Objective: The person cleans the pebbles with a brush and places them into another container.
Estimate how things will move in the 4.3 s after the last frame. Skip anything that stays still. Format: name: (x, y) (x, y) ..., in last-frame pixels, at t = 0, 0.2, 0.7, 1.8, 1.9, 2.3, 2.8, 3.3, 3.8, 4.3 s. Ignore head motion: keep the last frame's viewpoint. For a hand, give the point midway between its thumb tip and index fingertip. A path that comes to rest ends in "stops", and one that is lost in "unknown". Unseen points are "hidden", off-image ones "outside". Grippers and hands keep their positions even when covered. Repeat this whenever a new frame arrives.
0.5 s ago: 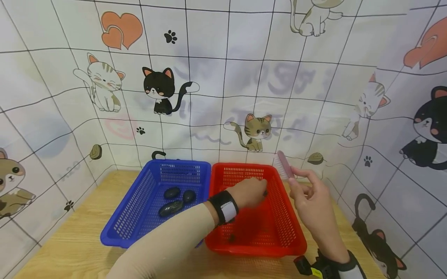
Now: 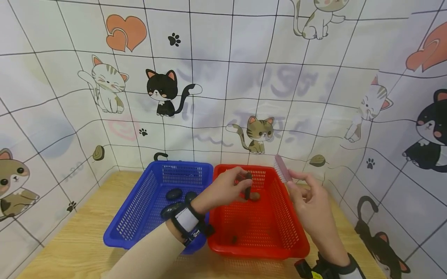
pink scrub brush: (285, 173) (280, 174) (263, 181) (249, 188) (249, 188) (248, 190) (246, 191) (246, 192) (252, 186) (251, 186)
long black pebble: (248, 187) (241, 186) (235, 188) (239, 192) (239, 192) (239, 193) (235, 190) (232, 184) (239, 191) (242, 196)
left hand: (254, 183) (246, 181) (237, 183) (238, 182) (239, 182) (239, 183) (238, 182) (235, 179) (241, 184) (243, 187)
right hand: (292, 177) (285, 179) (270, 187) (253, 196) (254, 196) (253, 198) (253, 199) (251, 199) (255, 194) (256, 193)

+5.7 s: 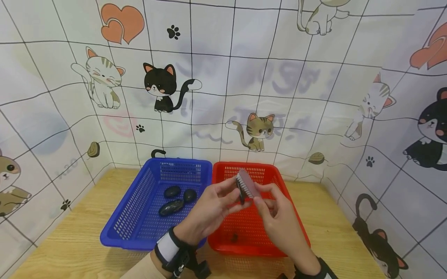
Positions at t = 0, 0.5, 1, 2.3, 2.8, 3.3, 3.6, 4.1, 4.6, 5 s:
long black pebble: (241, 191) (241, 186) (240, 191) (243, 194) (241, 192) (241, 193) (236, 186) (236, 186) (240, 192) (231, 182)
left hand: (243, 182) (243, 181) (242, 181) (241, 183) (241, 184) (241, 183) (238, 181) (238, 180) (241, 184) (233, 177)

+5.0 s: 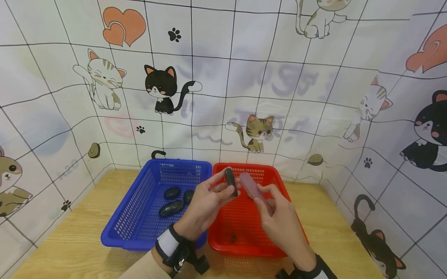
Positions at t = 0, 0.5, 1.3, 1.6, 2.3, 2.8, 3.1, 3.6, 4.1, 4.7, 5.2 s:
pink scrub brush: (252, 190) (252, 189) (250, 190) (248, 190) (245, 192) (272, 175) (273, 175) (269, 176) (269, 176) (269, 176) (273, 174)
long black pebble: (231, 182) (242, 192) (237, 188) (239, 192) (243, 193) (245, 191) (245, 190) (239, 186) (236, 183) (199, 163) (195, 186)
left hand: (233, 178) (242, 185) (239, 182) (240, 183) (245, 187) (248, 186) (248, 185) (246, 186) (241, 182) (205, 165) (200, 188)
right hand: (257, 196) (256, 195) (253, 197) (252, 197) (249, 201) (275, 185) (278, 183) (274, 183) (275, 183) (275, 183) (279, 182)

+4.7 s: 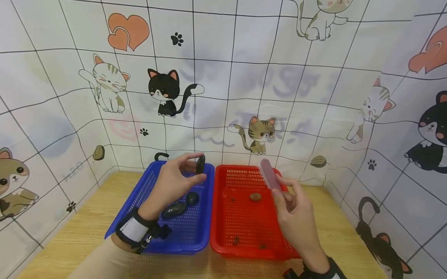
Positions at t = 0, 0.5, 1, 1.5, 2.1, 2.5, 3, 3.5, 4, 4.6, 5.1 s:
pink scrub brush: (270, 177) (275, 176) (278, 174) (278, 175) (279, 175) (282, 173) (287, 171) (294, 169) stops
long black pebble: (200, 165) (197, 188) (199, 206) (195, 211) (193, 213) stops
small round brown pebble: (256, 197) (256, 197) (256, 197) (256, 197) (256, 197) (256, 197) (256, 197) hidden hidden hidden (263, 184)
left hand: (207, 167) (202, 190) (201, 213) (199, 214) (213, 181) (237, 181) (259, 194) (266, 195) (263, 200) (264, 197) (265, 191)
right hand: (276, 185) (281, 183) (284, 183) (284, 183) (286, 182) (289, 181) (293, 179) (300, 177) stops

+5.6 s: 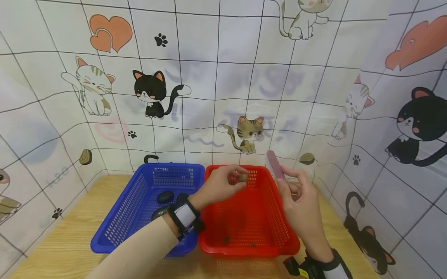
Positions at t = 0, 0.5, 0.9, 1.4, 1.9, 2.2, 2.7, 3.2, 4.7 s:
pink scrub brush: (277, 168) (265, 173) (253, 178) (241, 182) (238, 184) (240, 182) (241, 183) (241, 184) (237, 187)
small round brown pebble: (243, 177) (239, 178) (234, 180) (234, 185) (231, 185) (232, 184) (232, 183) (232, 184) (225, 177)
left hand: (250, 180) (241, 175) (236, 180) (239, 185) (234, 183) (236, 183) (236, 184) (236, 185) (229, 179)
right hand: (282, 176) (272, 180) (259, 185) (248, 191) (243, 192) stops

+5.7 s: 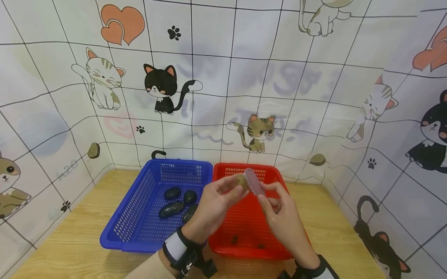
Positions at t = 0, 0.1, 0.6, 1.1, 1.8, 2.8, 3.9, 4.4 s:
pink scrub brush: (255, 184) (255, 185) (255, 184) (256, 184) (255, 188) (249, 178) (265, 176) (264, 179)
right hand: (261, 193) (261, 193) (261, 193) (263, 195) (260, 197) (253, 189) (270, 185) (270, 189)

